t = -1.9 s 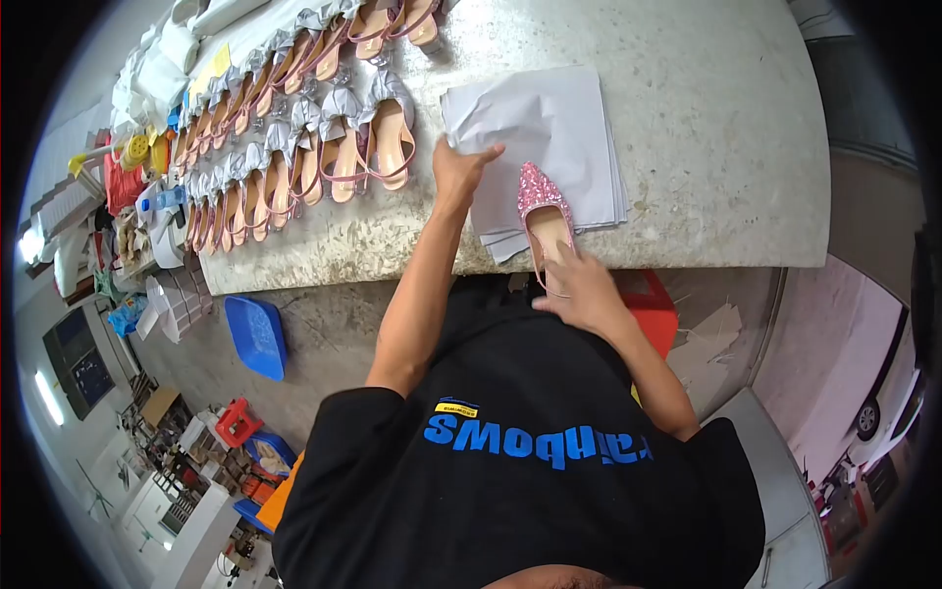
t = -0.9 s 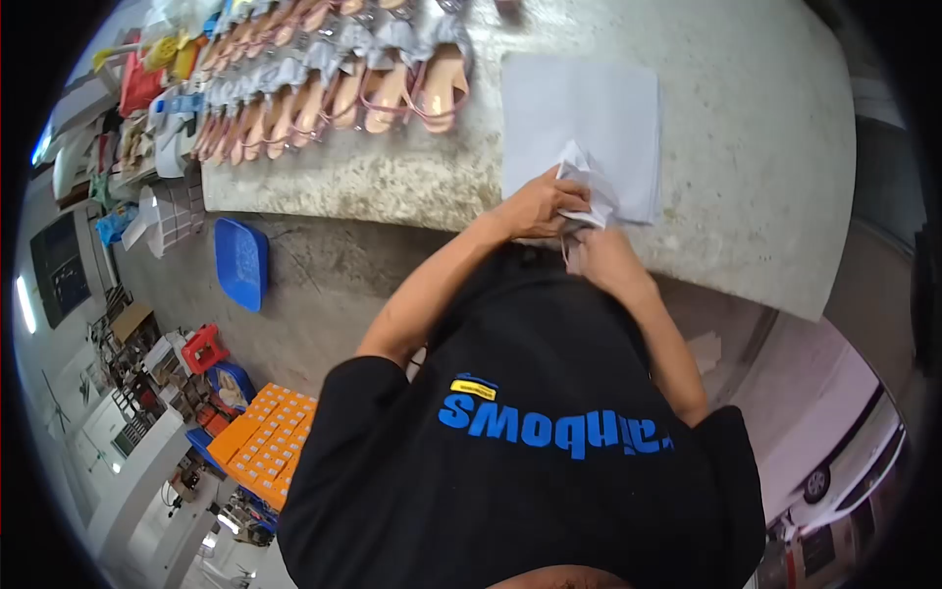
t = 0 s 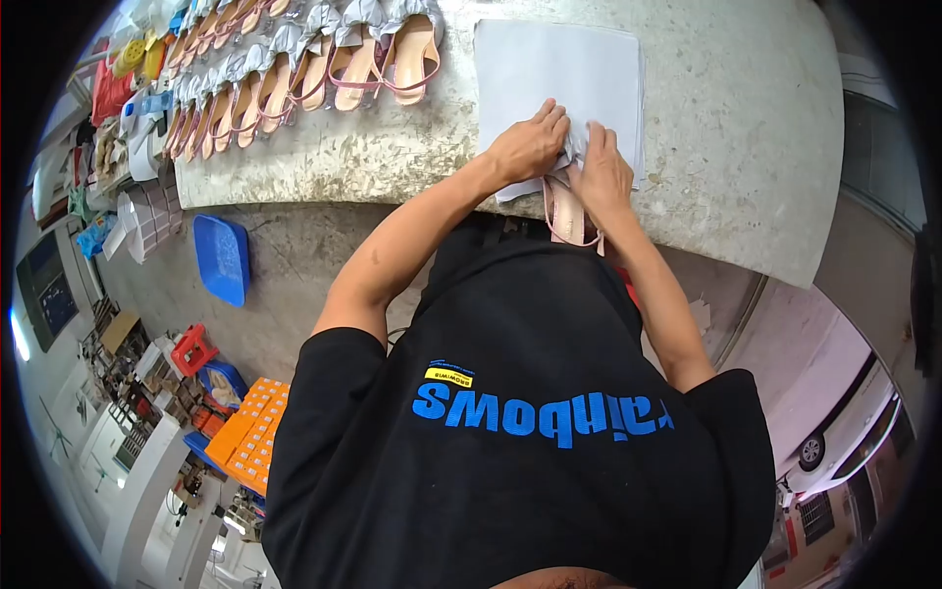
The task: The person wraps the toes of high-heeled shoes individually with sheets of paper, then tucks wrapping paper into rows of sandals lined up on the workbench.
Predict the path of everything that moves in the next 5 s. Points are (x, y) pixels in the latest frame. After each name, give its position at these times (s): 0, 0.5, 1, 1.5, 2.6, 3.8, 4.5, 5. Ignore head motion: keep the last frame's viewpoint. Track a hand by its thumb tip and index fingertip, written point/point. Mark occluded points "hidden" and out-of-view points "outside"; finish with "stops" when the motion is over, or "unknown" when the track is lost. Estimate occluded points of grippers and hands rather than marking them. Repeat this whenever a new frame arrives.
pink glitter slingback sandal: (568, 199) (567, 198) (564, 206) (551, 189) (741, 248) (481, 46) (470, 41) (470, 41)
small white wrapping sheet: (571, 150) (562, 146) (569, 159) (557, 146) (779, 218) (421, 8) outside outside
stack of small white paper sheets: (559, 100) (559, 100) (559, 100) (559, 100) (620, 103) (244, 251) outside outside
left hand: (555, 146)/(565, 121) (555, 154)/(569, 121) (560, 137)/(568, 110) (513, 135)/(471, 120) (634, 122)/(597, 111) (231, 293)/(220, 266) outside (157, 70)/(161, 61)
right hand: (579, 164)/(587, 136) (573, 150)/(570, 110) (568, 167)/(590, 138) (565, 209)/(580, 180) (738, 272)/(745, 249) (486, 51)/(485, 44) (508, 184)/(512, 188) (445, 160)/(448, 170)

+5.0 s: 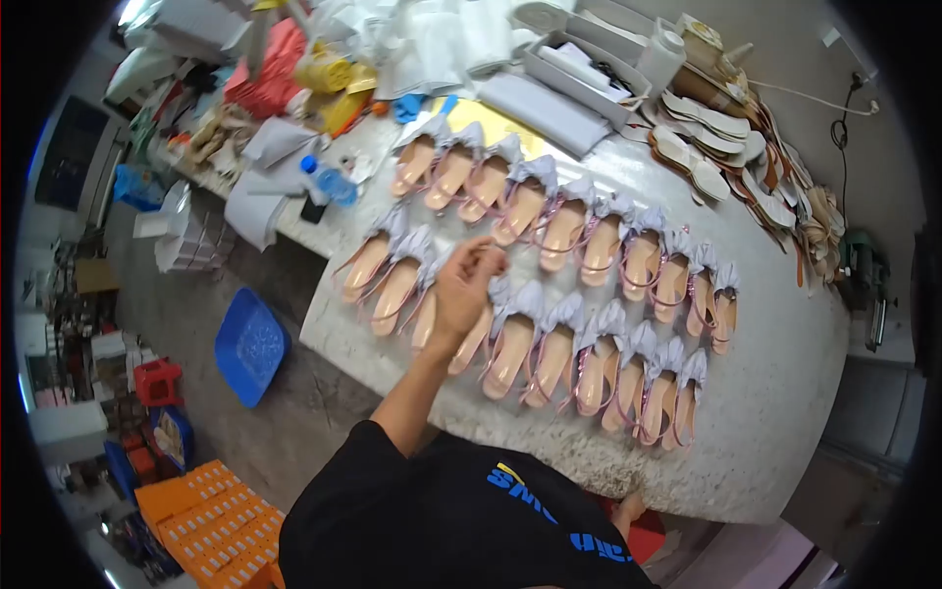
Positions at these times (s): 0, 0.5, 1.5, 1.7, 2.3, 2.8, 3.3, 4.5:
left hand: (497, 256)/(497, 240) outside (164, 567)/(159, 539) (112, 529)/(99, 494) unknown
right hand: (633, 475)/(629, 480) (534, 473)/(540, 480) outside/(214, 566) (122, 545)/(108, 517) unknown

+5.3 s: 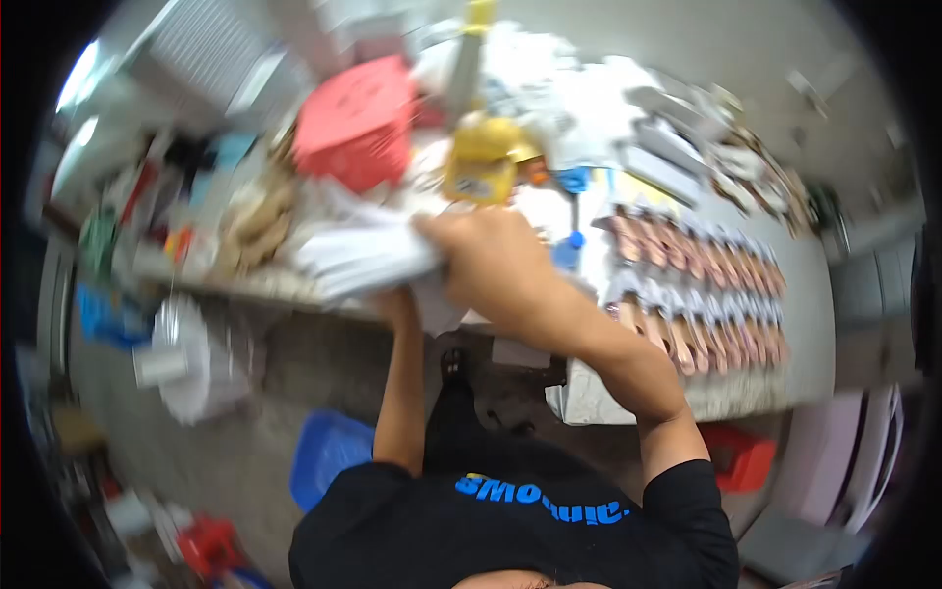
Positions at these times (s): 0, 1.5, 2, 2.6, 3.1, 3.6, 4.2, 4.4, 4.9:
stack of large white paper sheets: (375, 253) (847, 380) (800, 366) (868, 340) (840, 351) (858, 368) (798, 345) (782, 352) (787, 346)
bunch of crumpled white paper: hidden (743, 450) (781, 413) (810, 418) (805, 394) (821, 409) (805, 340) (801, 388) (795, 410)
left hand: (406, 260)/(383, 250) (747, 451)/(745, 444) (782, 414)/(781, 409) (821, 418)/(821, 401) (818, 398)/(811, 397) (822, 387)/(826, 394) (818, 320)/(808, 320) (806, 363)/(795, 363) (796, 416)/(792, 402)
right hand: (450, 265)/(445, 246) (872, 404)/(869, 408) (819, 405)/(814, 407) (890, 337)/(885, 337) (863, 372)/(859, 369) (886, 374)/(887, 369) (809, 398)/(805, 392) (798, 404)/(801, 406) (801, 348)/(802, 345)

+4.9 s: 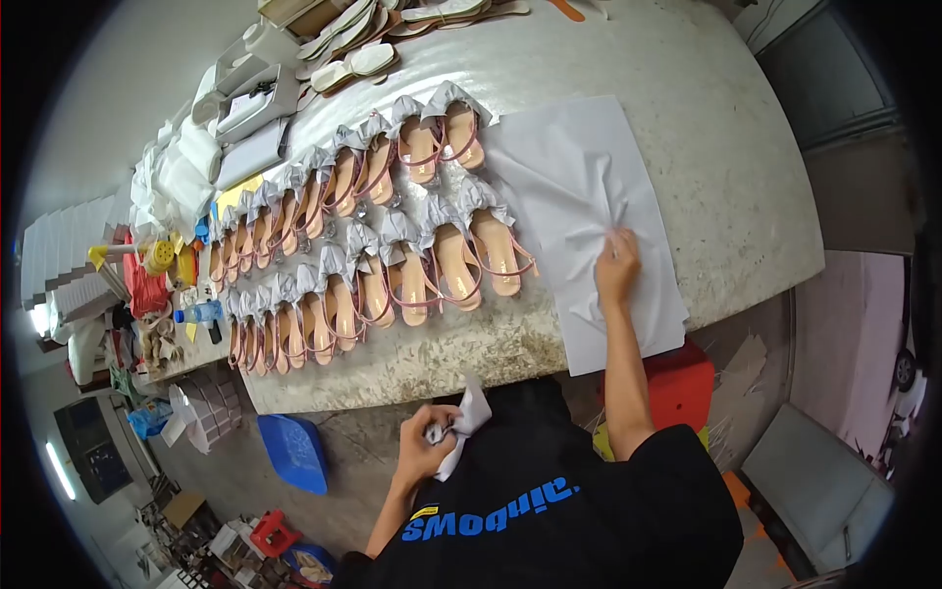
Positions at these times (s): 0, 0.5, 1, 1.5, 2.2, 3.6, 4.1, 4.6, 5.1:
bunch of crumpled white paper: (459, 427) (448, 396) (498, 395) (502, 331) (457, 370) (420, 313) (397, 293) (311, 304) (389, 281)
large creased white paper sheet: hidden hidden hidden hidden hidden hidden (493, 284) (475, 310) (488, 335)
left hand: (464, 441)/(455, 408) (417, 385)/(413, 330) (500, 393)/(466, 307) (468, 386)/(458, 345) (411, 413)/(409, 382) (351, 368)/(341, 351) (412, 347)/(424, 312) (304, 360)/(251, 320) (433, 335)/(450, 310)
right hand: (597, 236)/(606, 225) (591, 233)/(608, 214) (579, 231)/(604, 207) (596, 230)/(614, 222) (580, 236)/(592, 221) (582, 224)/(611, 200) (512, 262)/(530, 226) (554, 280)/(567, 238) (518, 275)/(535, 247)

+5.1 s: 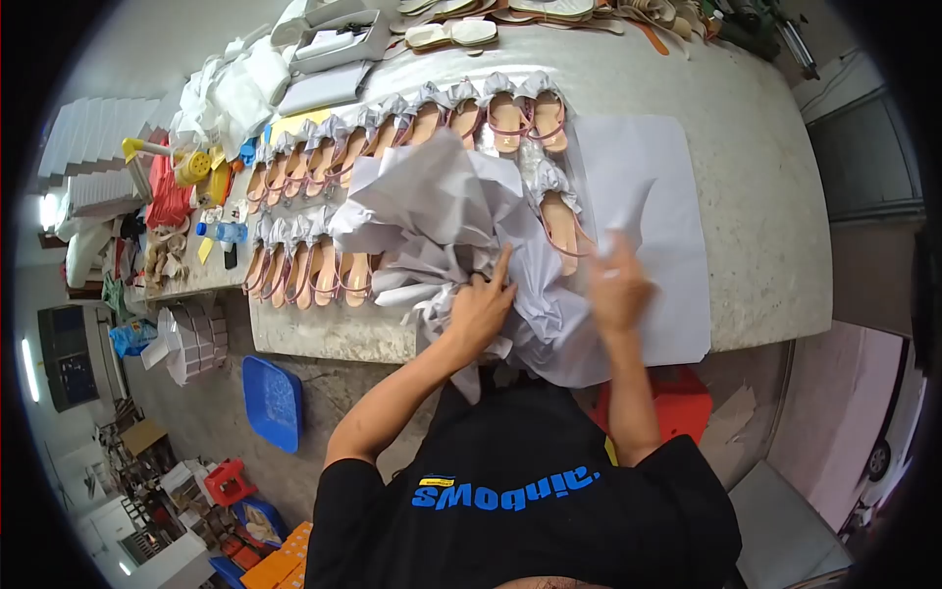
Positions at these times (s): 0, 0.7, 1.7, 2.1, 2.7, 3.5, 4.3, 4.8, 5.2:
bunch of crumpled white paper: (434, 243) (336, 207) (328, 165) stops
large creased white paper sheet: (542, 306) (408, 247) (331, 212) stops
crumpled white paper sheets: hidden (654, 251) (258, 344) (255, 356) (381, 275) (507, 213) (495, 201) (497, 199) (448, 208)
white paper wad: hidden hidden (282, 299) (458, 406) (469, 416) (613, 213) (543, 94) (545, 95) hidden
left hand: (489, 294)/(512, 274) (327, 226)/(327, 218) (275, 363)/(278, 312) (262, 328)/(250, 289) (429, 205)/(440, 168) (560, 158)/(554, 130) (551, 150)/(552, 123) (551, 149)/(554, 119) (523, 179)/(549, 123)
right hand: (591, 251)/(613, 229) (625, 236)/(641, 218) (268, 285)/(265, 257) (462, 370)/(501, 340) (472, 447)/(464, 401) (617, 231)/(628, 197) (541, 94)/(537, 85) (547, 97)/(554, 65) (621, 256)/(662, 246)

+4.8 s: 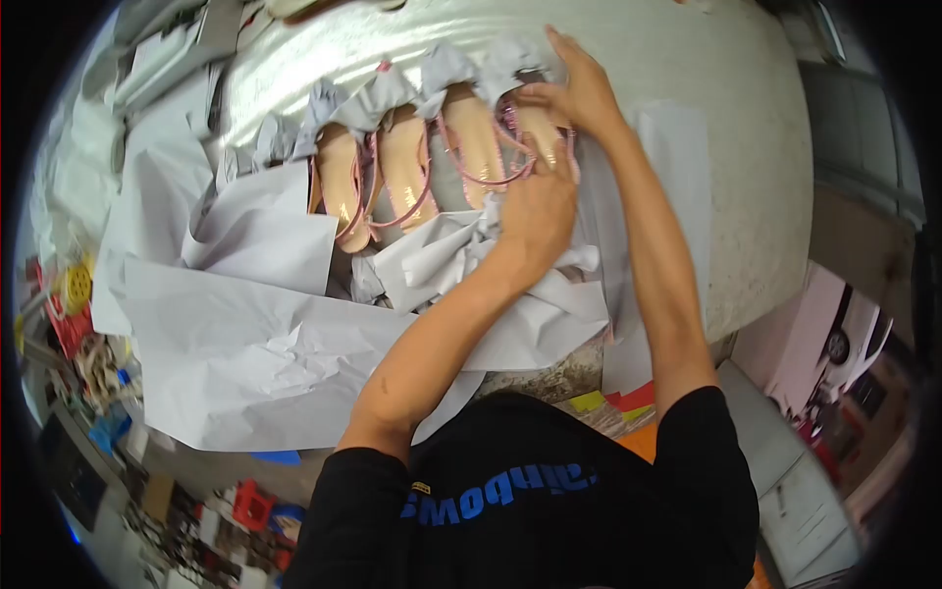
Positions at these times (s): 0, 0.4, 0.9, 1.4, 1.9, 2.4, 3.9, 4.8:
crumpled white paper sheets: (486, 287) (476, 445) (461, 506) (424, 549) (437, 310) (434, 306) (339, 453) (418, 347)
white paper wad: hidden (662, 277) (656, 298) (536, 464) (613, 280) (473, 116) hidden hidden
white paper wad: hidden hidden hidden hidden hidden hidden (413, 371) (527, 423)
left hand: (553, 189)/(557, 137) (568, 363)/(628, 294) (538, 459)/(589, 427) (463, 505)/(508, 451) (495, 215)/(488, 175) (494, 219)/(490, 177) (386, 423)/(302, 253) (418, 230)/(400, 184)
right hand: (533, 83)/(547, 28) (630, 303)/(672, 280) (643, 322)/(668, 307) (558, 463)/(549, 436) (610, 310)/(624, 252) (475, 105)/(456, 92) (438, 405)/(423, 307) (549, 440)/(554, 391)

